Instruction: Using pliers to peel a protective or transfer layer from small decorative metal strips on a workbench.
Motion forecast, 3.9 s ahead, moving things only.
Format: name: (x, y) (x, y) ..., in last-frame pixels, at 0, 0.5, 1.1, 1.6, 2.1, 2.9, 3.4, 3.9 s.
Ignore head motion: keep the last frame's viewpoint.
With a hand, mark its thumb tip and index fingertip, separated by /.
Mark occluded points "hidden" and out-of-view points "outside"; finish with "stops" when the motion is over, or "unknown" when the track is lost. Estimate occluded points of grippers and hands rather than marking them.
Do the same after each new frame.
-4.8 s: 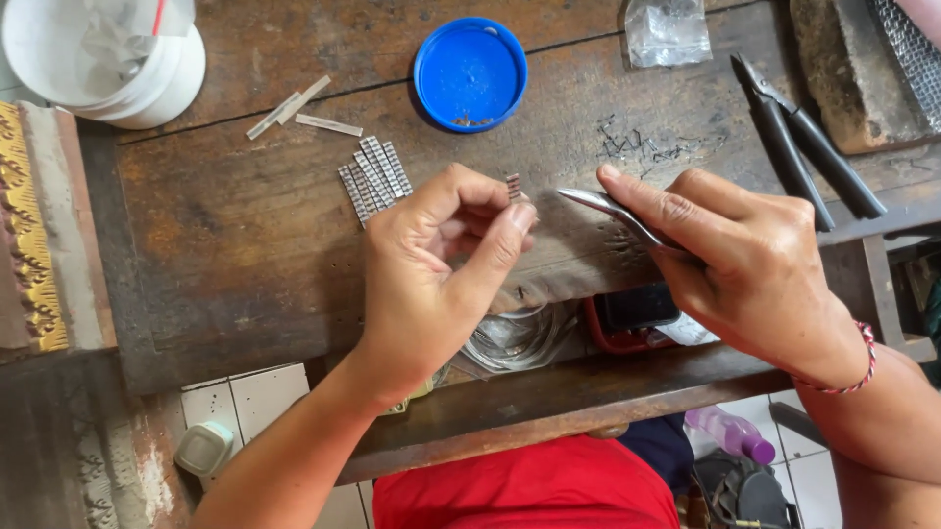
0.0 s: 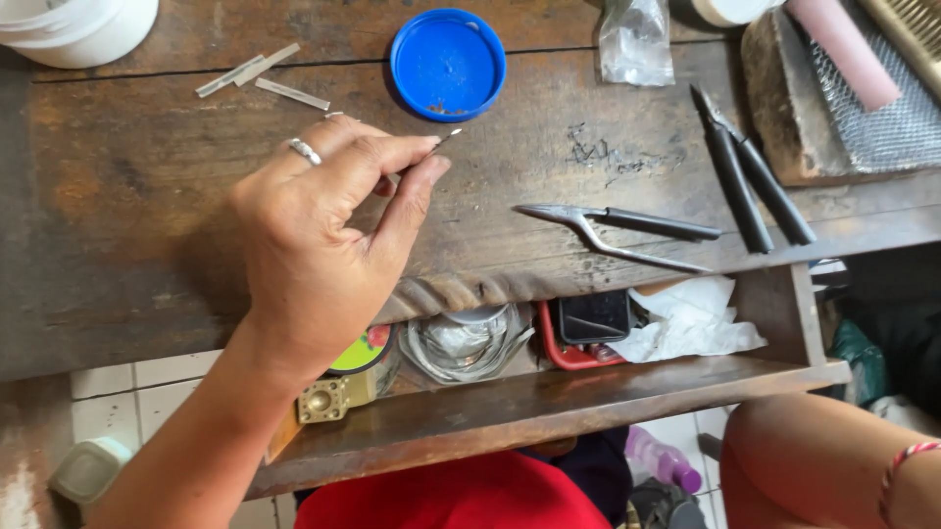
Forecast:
silver pliers with one black handle: (588, 222) (588, 222) (588, 222) (577, 225) (641, 140) (603, 209) (601, 226) (584, 238)
small decorative metal strip: (444, 140) (446, 142) (441, 168) (412, 139) (461, 179) (531, 235) (548, 237) (538, 242)
left hand: (437, 152)/(429, 152) (439, 150)/(434, 148) (424, 173)/(424, 151) (422, 187)/(417, 157) (448, 194)/(454, 172) (532, 242)/(530, 209) (544, 230)/(540, 229) (525, 233)/(521, 241)

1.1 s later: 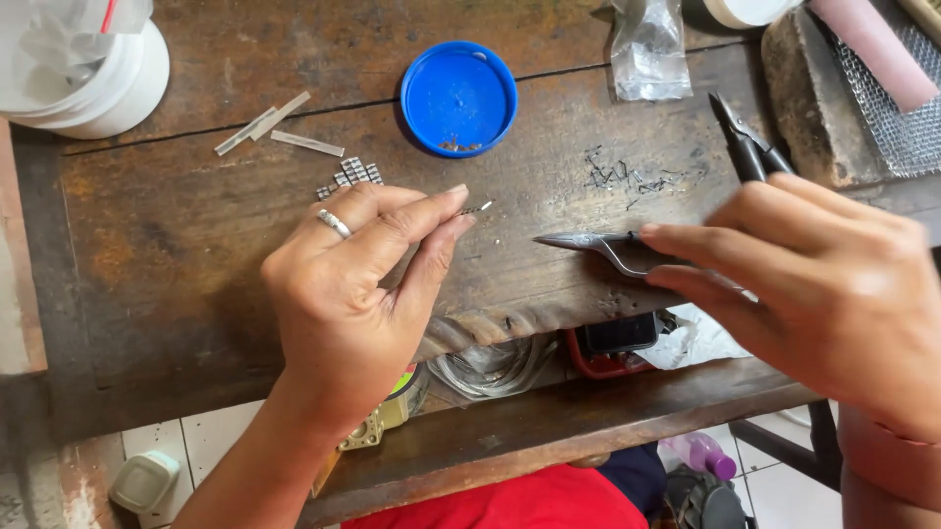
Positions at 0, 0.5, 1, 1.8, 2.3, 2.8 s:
silver pliers with one black handle: (612, 245) (610, 246) (679, 172) (637, 234) (636, 249) (619, 262)
small decorative metal strip: (473, 210) (441, 181) (492, 214) (564, 262) (584, 266) (572, 271)
left hand: (457, 216)/(456, 195) (455, 227)/(448, 197) (481, 234)/(487, 213) (569, 275)/(567, 246) (582, 266)/(577, 265) (561, 266)/(557, 273)
right hand: (664, 280)/(655, 234) (632, 280)/(640, 268) (690, 246)/(707, 206) (594, 257)/(598, 266) (594, 260)/(596, 262) (590, 273)/(601, 271)

